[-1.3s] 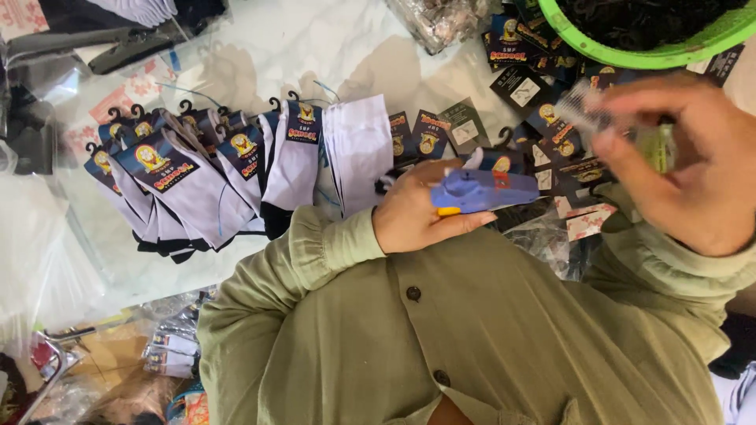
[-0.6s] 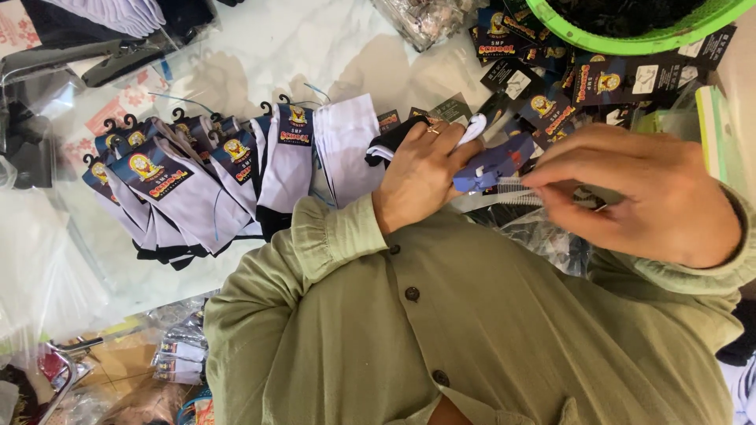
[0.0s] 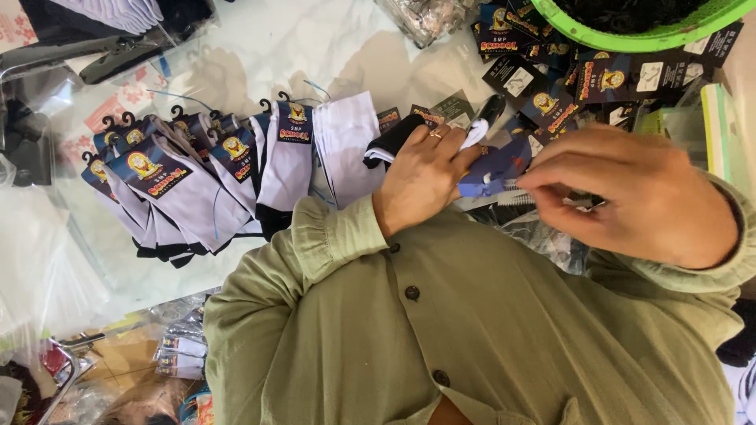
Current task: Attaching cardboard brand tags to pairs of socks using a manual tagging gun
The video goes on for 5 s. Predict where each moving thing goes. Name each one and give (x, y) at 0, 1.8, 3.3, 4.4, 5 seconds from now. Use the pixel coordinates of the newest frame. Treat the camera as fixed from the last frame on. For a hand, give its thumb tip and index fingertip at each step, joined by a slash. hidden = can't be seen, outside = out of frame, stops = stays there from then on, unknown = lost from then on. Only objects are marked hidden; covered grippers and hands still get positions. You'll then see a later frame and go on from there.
blue tagging gun: (494, 168) (432, 111) (485, 146) (462, 143) (457, 133)
clear plastic fastener strip: (508, 192) (385, 93) (453, 129) (425, 122) (421, 122)
white sock pair with brand tag: (419, 136) (480, 130) (376, 118) (383, 137) (370, 120)
left hand: (472, 169)/(479, 149) (458, 128)/(455, 136) (377, 113)/(366, 98) (390, 144)/(384, 119) (389, 146)/(400, 117)
right hand: (527, 191)/(522, 189) (710, 35)/(709, 29) (443, 168)/(434, 158) (417, 140)/(430, 131) (413, 137)/(423, 143)

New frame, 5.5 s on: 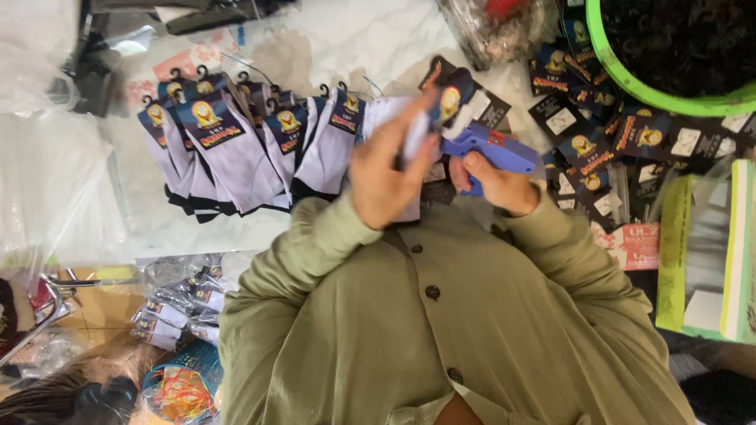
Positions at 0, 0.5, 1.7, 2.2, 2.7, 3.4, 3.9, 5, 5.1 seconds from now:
blue tagging gun: (490, 153) (524, 144) (584, 126) (588, 121) (503, 150) (517, 125) (472, 156) (480, 149) (476, 146)
clear plastic fastener strip: (461, 124) hidden (616, 67) (625, 56) (463, 155) (506, 92) (423, 138) (447, 120) (435, 114)
white sock pair with brand tag: (428, 124) (279, 143) stops
white sock pair: (384, 118) (384, 118) (406, 151) (401, 147) (423, 150) (417, 130) (404, 128) stops
dark cardboard brand tag: hidden hidden (528, 126) (518, 129) (445, 116) (444, 128) (409, 97) (440, 102) (428, 100)
left hand: (434, 138)/(428, 104) (266, 123)/(237, 91) (405, 163)/(393, 154) (400, 160)/(385, 149) (438, 167)/(436, 130) (423, 141)/(416, 122) (403, 126)/(396, 106) (417, 137)/(414, 114) (425, 146)/(413, 105)
right hand: (459, 159)/(460, 180) (517, 153)/(508, 133) (529, 127)/(540, 115) (529, 118)/(548, 101) (467, 138)/(461, 116) (465, 130)/(477, 109) (441, 147)/(458, 151) (438, 137)/(461, 151) (437, 144)/(457, 152)

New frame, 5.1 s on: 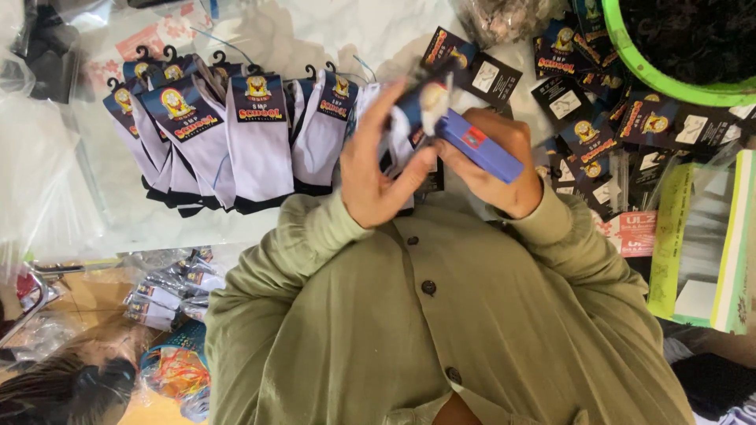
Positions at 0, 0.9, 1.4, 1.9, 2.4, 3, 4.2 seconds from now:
blue tagging gun: (478, 145) (504, 147) (498, 90) (466, 76) (514, 76) (604, 132) (478, 161)
clear plastic fastener strip: (435, 109) (445, 142) (462, 56) hidden hidden hidden (421, 144)
white sock pair: (404, 132) (402, 152) (265, 142) (270, 133) stops
white sock pair: (372, 100) (372, 100) (372, 100) (391, 144) (396, 142) (426, 163) (385, 131)
dark cardboard brand tag: (428, 97) (412, 110) (242, 90) (254, 83) stops
dark cardboard brand tag: (472, 67) (472, 67) (472, 67) (442, 45) (470, 83) (537, 112) (394, 93)
left hand: (424, 147)/(411, 103) (381, 136)/(362, 107) (232, 98)/(190, 69) (389, 146)/(378, 140) (388, 152)/(391, 134) (414, 166)/(408, 136) (397, 120)/(382, 102)
right hand: (437, 142)/(458, 151) (498, 141)/(477, 157) (480, 89)/(491, 77) (478, 86)/(482, 56) (484, 80)/(489, 67) (529, 120)/(543, 108) (441, 153)/(462, 144)

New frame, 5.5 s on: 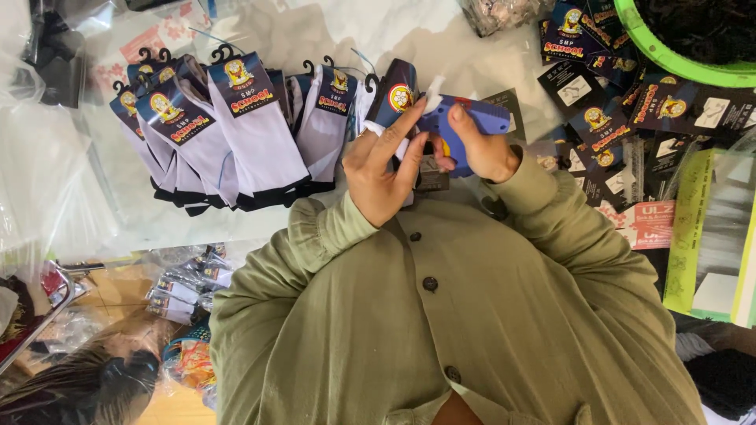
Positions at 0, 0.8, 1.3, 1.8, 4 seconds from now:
blue tagging gun: (469, 128) (474, 134) (456, 131) (490, 117) (503, 99)
clear plastic fastener strip: (432, 94) hidden hidden hidden (470, 53)
white sock pair: (384, 132) (253, 147) stops
white sock pair: (380, 95) (380, 95) (391, 134) (391, 134) (708, 151)
dark cardboard brand tag: (395, 97) (227, 99) stops
dark cardboard brand tag: (432, 171) (432, 171) (432, 171) (452, 120) (437, 48)
left hand: (422, 135)/(423, 109) (208, 102)/(132, 81) (386, 143)/(369, 132) (385, 142)/(374, 136) (380, 127)/(379, 102)
right hand: (447, 110)/(447, 140) (448, 158)/(444, 138) (433, 152)/(429, 134) (458, 135)/(461, 121) (475, 101)/(483, 88)

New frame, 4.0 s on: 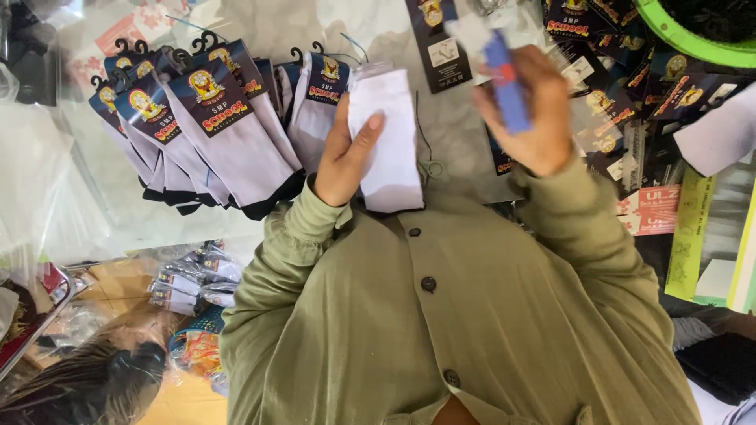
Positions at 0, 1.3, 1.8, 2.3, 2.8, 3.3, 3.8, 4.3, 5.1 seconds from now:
blue tagging gun: (506, 83) (464, 142) (491, 124) (446, 147) (447, 138) (440, 135) (434, 142) (456, 141) (504, 126)
clear plastic fastener strip: (470, 33) (406, 149) (445, 107) (387, 131) (397, 118) (387, 118) (380, 136) (399, 120) (492, 69)
white sock pair: (387, 139) (402, 150) (400, 153) (372, 123) (377, 131) (379, 139) (374, 145) (380, 155) (217, 136)
dark cardboard brand tag: (438, 41) (417, 106) (431, 141) (371, 89) (389, 94) (375, 103) (369, 110) (373, 118) (188, 87)
left hand: (376, 117)/(375, 90) (408, 156)/(410, 120) (410, 157)/(391, 128) (374, 117)/(359, 104) (401, 143)/(365, 102) (400, 136)/(387, 119) (394, 129)/(390, 127) (372, 136)/(360, 127) (335, 144)/(320, 123)
right hand: (476, 85)/(484, 72) (433, 131)/(425, 108) (432, 154)/(461, 104) (416, 140)/(432, 134) (411, 136)/(427, 133) (411, 139)/(423, 155) (411, 142)/(420, 154) (449, 145)/(453, 174) (508, 140)/(513, 127)

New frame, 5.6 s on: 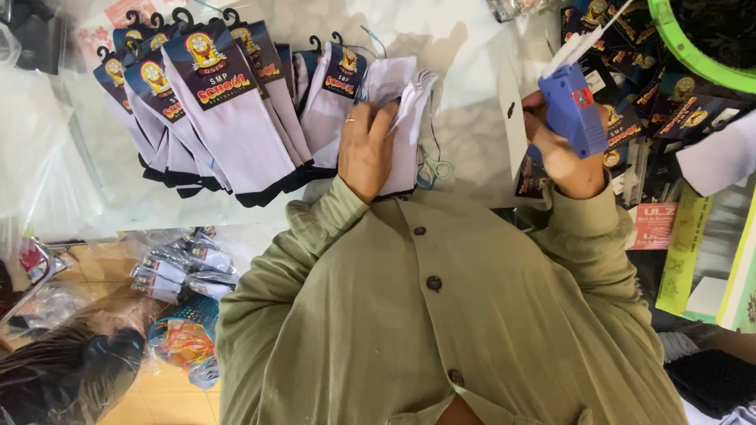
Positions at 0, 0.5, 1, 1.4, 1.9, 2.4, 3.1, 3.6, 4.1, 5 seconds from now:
blue tagging gun: (573, 110) (600, 116) (502, 137) (535, 121) (470, 142) (469, 126) (456, 129) (463, 129) (619, 139) (485, 175)
clear plastic fastener strip: (576, 47) (623, 60) (457, 124) (519, 89) (417, 117) (419, 100) (400, 98) (428, 94) (584, 101) (449, 155)
white sock pair: (399, 122) (409, 131) (422, 162) (423, 139) (392, 110) (403, 113) (392, 121) (388, 123) (251, 146) (210, 125)
dark cardboard brand tag: (513, 116) (514, 110) (439, 127) (449, 130) (402, 75) (421, 70) (397, 78) (398, 90) (192, 81) (172, 65)
left hand: (390, 126)/(392, 104) (398, 144)/(401, 104) (421, 149)/(435, 111) (439, 145)/(425, 108) (402, 100)/(390, 81) (434, 126)/(416, 83) (426, 103)/(419, 93) (427, 125)/(419, 97) (195, 94)/(148, 54) (394, 127)/(368, 105)
right hand: (520, 113)/(527, 104) (525, 107)/(541, 100) (446, 140)/(450, 99) (458, 143)/(470, 112) (443, 134)/(462, 130) (435, 123)/(450, 119) (432, 130)/(441, 133) (468, 110)/(450, 143) (567, 145)/(567, 127) (479, 178)/(490, 158)

